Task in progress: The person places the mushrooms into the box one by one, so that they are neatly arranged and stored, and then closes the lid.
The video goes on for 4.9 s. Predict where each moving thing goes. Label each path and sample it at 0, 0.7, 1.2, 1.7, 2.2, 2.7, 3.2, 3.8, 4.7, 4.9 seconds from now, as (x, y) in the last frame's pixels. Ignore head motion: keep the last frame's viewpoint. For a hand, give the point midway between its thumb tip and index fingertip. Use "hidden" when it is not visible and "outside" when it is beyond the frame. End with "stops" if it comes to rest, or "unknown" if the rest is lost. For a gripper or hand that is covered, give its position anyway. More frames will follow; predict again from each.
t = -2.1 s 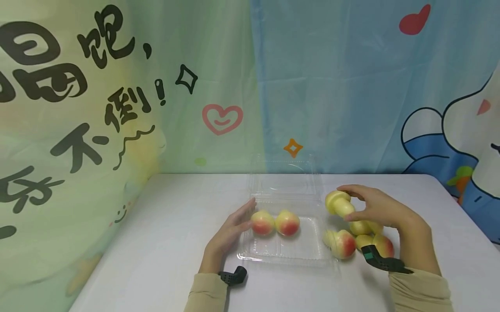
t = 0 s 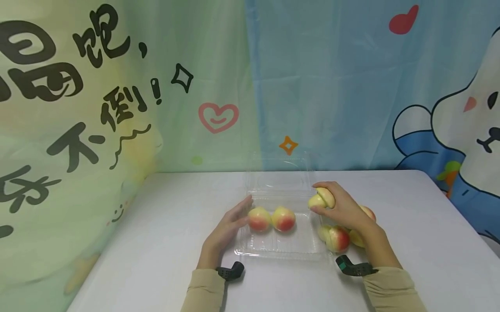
yellow toy mushroom with red-tipped cap: (322, 199) (320, 202) (314, 202) (311, 207) (306, 213) (305, 215) (302, 216) (302, 218) stops
right hand: (316, 196) (319, 193) (314, 200) (312, 204) (309, 210) (309, 212) (307, 214) (306, 215) (305, 212) (312, 204)

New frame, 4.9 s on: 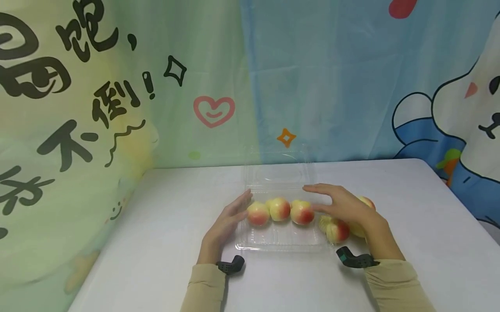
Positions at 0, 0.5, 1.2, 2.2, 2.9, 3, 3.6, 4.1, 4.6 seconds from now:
yellow toy mushroom with red-tipped cap: (334, 229) (334, 229) (334, 225) (333, 206) stops
right hand: (311, 197) (335, 208) (333, 211) (332, 200) stops

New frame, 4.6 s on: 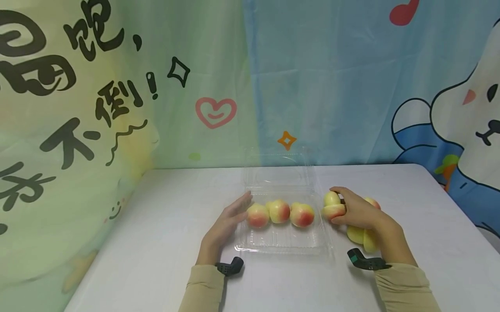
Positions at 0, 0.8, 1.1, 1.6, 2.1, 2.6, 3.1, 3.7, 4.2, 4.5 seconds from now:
yellow toy mushroom with red-tipped cap: (333, 206) (340, 196) (333, 194) (318, 195) (309, 197) (303, 201) (296, 201) (273, 221) (266, 235) (262, 235)
right hand: (334, 202) (340, 195) (330, 190) (320, 181) (313, 192) (306, 196) (299, 193) (279, 221) (273, 227) (270, 231)

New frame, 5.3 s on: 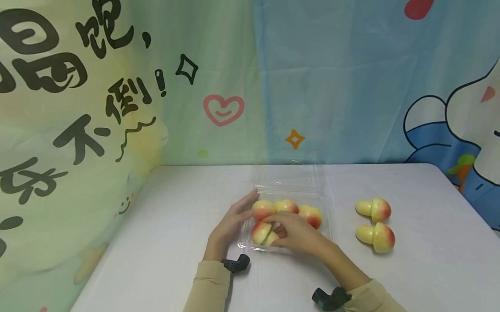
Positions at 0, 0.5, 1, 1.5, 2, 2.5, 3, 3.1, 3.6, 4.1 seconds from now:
yellow toy mushroom with red-tipped cap: (377, 237) (377, 237) (377, 237) (377, 237) (377, 237) (377, 238) (361, 229) (357, 228) (344, 220) (341, 218)
right hand: (274, 232) (273, 231) (288, 216) (356, 189) (380, 221) (376, 224) (358, 219) (354, 215) (341, 213) (339, 217)

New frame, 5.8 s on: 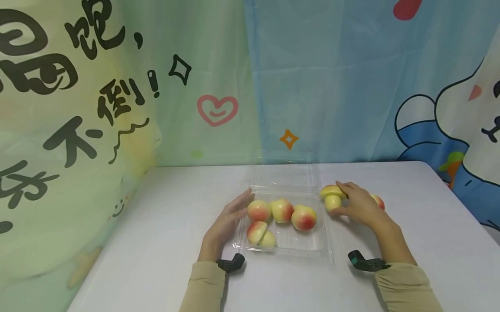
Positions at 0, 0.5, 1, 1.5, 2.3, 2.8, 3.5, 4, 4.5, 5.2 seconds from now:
yellow toy mushroom with red-tipped cap: (333, 198) (338, 189) (325, 188) (304, 199) (289, 217) (285, 225) (284, 230) stops
right hand: (336, 195) (342, 188) (330, 186) (309, 197) (295, 216) (292, 221) (290, 229) (291, 230) stops

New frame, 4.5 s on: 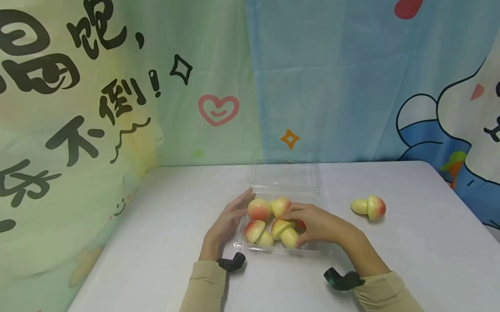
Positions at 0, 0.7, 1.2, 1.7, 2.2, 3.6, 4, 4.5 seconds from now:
right hand: (292, 231) (293, 233) (295, 232) (294, 231) (295, 230) (360, 175) (375, 180) (372, 199)

